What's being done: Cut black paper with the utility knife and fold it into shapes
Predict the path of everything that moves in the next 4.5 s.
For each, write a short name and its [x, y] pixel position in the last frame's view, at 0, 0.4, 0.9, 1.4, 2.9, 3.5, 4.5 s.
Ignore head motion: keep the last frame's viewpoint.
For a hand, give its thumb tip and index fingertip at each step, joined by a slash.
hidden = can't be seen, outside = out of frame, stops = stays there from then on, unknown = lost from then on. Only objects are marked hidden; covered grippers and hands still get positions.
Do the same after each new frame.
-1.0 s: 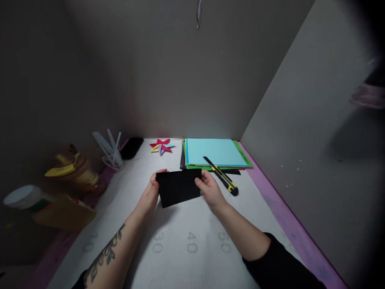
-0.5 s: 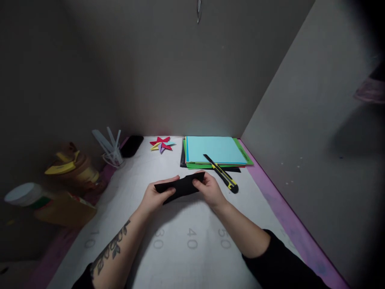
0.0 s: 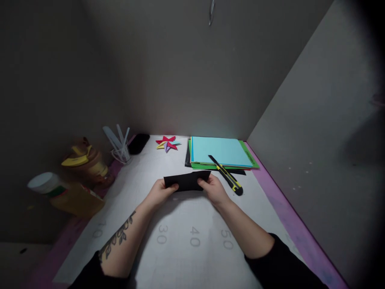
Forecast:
black paper square: [187, 181] [195, 171] [197, 171] [195, 174] [184, 181] [194, 167] [182, 163]
left hand: [179, 185]/[180, 186] [177, 180]/[177, 181] [181, 184]/[178, 182] [182, 186]/[179, 184] [178, 182]/[177, 181] [183, 184]/[179, 178] [192, 189]/[186, 199]
right hand: [197, 178]/[196, 175] [206, 170]/[207, 164] [207, 171]/[207, 165] [204, 173]/[203, 168] [199, 177]/[197, 174] [210, 166]/[210, 162] [205, 167]/[209, 175]

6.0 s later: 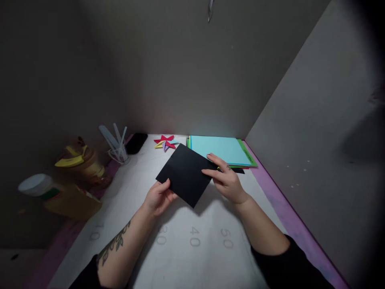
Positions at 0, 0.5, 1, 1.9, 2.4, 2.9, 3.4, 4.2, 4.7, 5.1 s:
yellow and black utility knife: [229, 178] [229, 178] [229, 178] [229, 178] [229, 178] [229, 178] [229, 178] [227, 177] [248, 157] [222, 186]
black paper square: [186, 174] [183, 188] [183, 183] [175, 183] [179, 186] [174, 184] [167, 180] [149, 174] stops
black paper square: hidden hidden [212, 167] [203, 176] [197, 180] [198, 180] [192, 185] [183, 174] [179, 174] [187, 182]
left hand: [171, 179]/[175, 174] [178, 187]/[182, 180] [174, 180]/[174, 175] [161, 175]/[164, 171] [166, 174]/[167, 171] [161, 172]/[163, 168] [154, 169]/[156, 163] [177, 184]/[171, 176] [169, 181]/[161, 168] [190, 202]/[195, 184]
right hand: [212, 176]/[204, 172] [194, 182]/[193, 164] [212, 168]/[213, 169] [215, 164]/[197, 167] [194, 180]/[198, 182] [199, 172]/[193, 174] [196, 177]/[199, 179] [219, 168]/[222, 161] [247, 167]/[251, 158] [234, 193]/[225, 182]

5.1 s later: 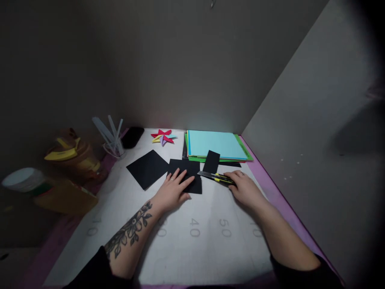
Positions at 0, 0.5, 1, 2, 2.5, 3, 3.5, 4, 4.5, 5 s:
yellow and black utility knife: [221, 178] [217, 188] [216, 191] [215, 193] [219, 189] [219, 189] [220, 189] [220, 188] [218, 191] [214, 194]
left hand: [189, 195]/[194, 177] [187, 187]/[195, 181] [194, 190]/[197, 178] [194, 189]/[197, 178] [193, 182]/[189, 170] unknown
right hand: [231, 185]/[222, 175] [229, 192]/[215, 183] [227, 195]/[214, 186] [227, 198]/[213, 189] [230, 193]/[217, 184] [230, 191]/[217, 184] [231, 190]/[218, 184] [231, 191]/[217, 184] [230, 193]/[215, 186] [226, 195]/[212, 188]

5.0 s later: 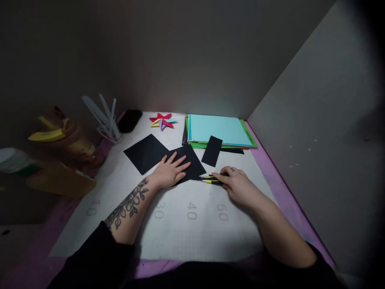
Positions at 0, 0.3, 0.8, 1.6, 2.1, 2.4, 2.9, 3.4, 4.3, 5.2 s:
yellow and black utility knife: [212, 180] [209, 181] [187, 196] [257, 168] stops
black paper square: [146, 153] [146, 153] [146, 153] [146, 153] [146, 153] [146, 153] [148, 153] [147, 152] [163, 134] [173, 153]
black paper square: [186, 162] [186, 162] [186, 162] [186, 162] [186, 162] [186, 162] [186, 162] [186, 162] [175, 162] [176, 155]
small black paper strip: [212, 151] [212, 151] [212, 151] [212, 151] [212, 151] [211, 150] [209, 147] [179, 123] stops
small black paper strip: hidden hidden hidden hidden [189, 158] [215, 143] [205, 144] [179, 123] stops
right hand: [225, 181]/[210, 174] [222, 183]/[207, 176] [207, 195]/[189, 189] [215, 169]/[213, 158] [192, 169]/[194, 167] [214, 151]/[219, 160] [213, 148]/[216, 144] [181, 145]/[184, 139] [185, 156]/[197, 127] [187, 151]/[187, 142]

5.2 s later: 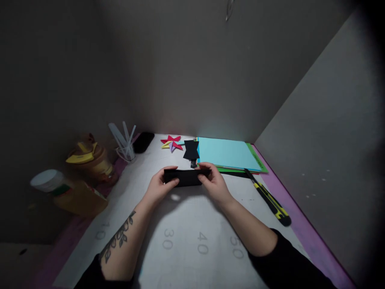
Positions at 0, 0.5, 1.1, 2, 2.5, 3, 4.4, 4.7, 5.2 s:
black paper square: [186, 177] [185, 176] [158, 165] stops
black paper square: [188, 178] [187, 177] [206, 167] [201, 206] [201, 192] [192, 205] [204, 183] [205, 185] [206, 187]
left hand: [179, 180]/[177, 170] [175, 175]/[171, 172] [155, 168]/[141, 158] [192, 204]/[196, 191] [172, 173]/[182, 171] [187, 188]/[188, 179] [193, 189]/[192, 188] [191, 184]/[185, 185] [188, 182]/[184, 180]
right hand: [199, 175]/[198, 166] [200, 174]/[206, 181] [218, 164]/[219, 160] [222, 197]/[221, 170] [221, 202]/[210, 193] [215, 220]/[192, 212] [221, 184]/[227, 194] stops

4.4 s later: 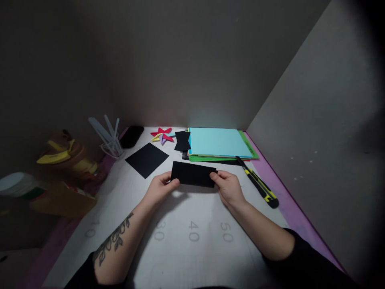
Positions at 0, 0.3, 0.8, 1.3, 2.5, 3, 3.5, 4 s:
black paper square: [194, 174] [194, 176] [195, 178] [195, 178] [194, 178] [195, 192] stops
left hand: [181, 181]/[181, 180] [179, 176]/[174, 177] [176, 175]/[173, 172] [176, 175]/[173, 174] [174, 174]/[172, 175] [185, 185]/[187, 184] [188, 188]/[192, 185] [188, 188]/[192, 186]
right hand: [210, 173]/[217, 183] [210, 174]/[216, 182] [211, 175]/[216, 181] [212, 175]/[217, 182] [213, 173]/[220, 173] [206, 181]/[214, 178] [206, 179]/[214, 178] [207, 179]/[207, 174]

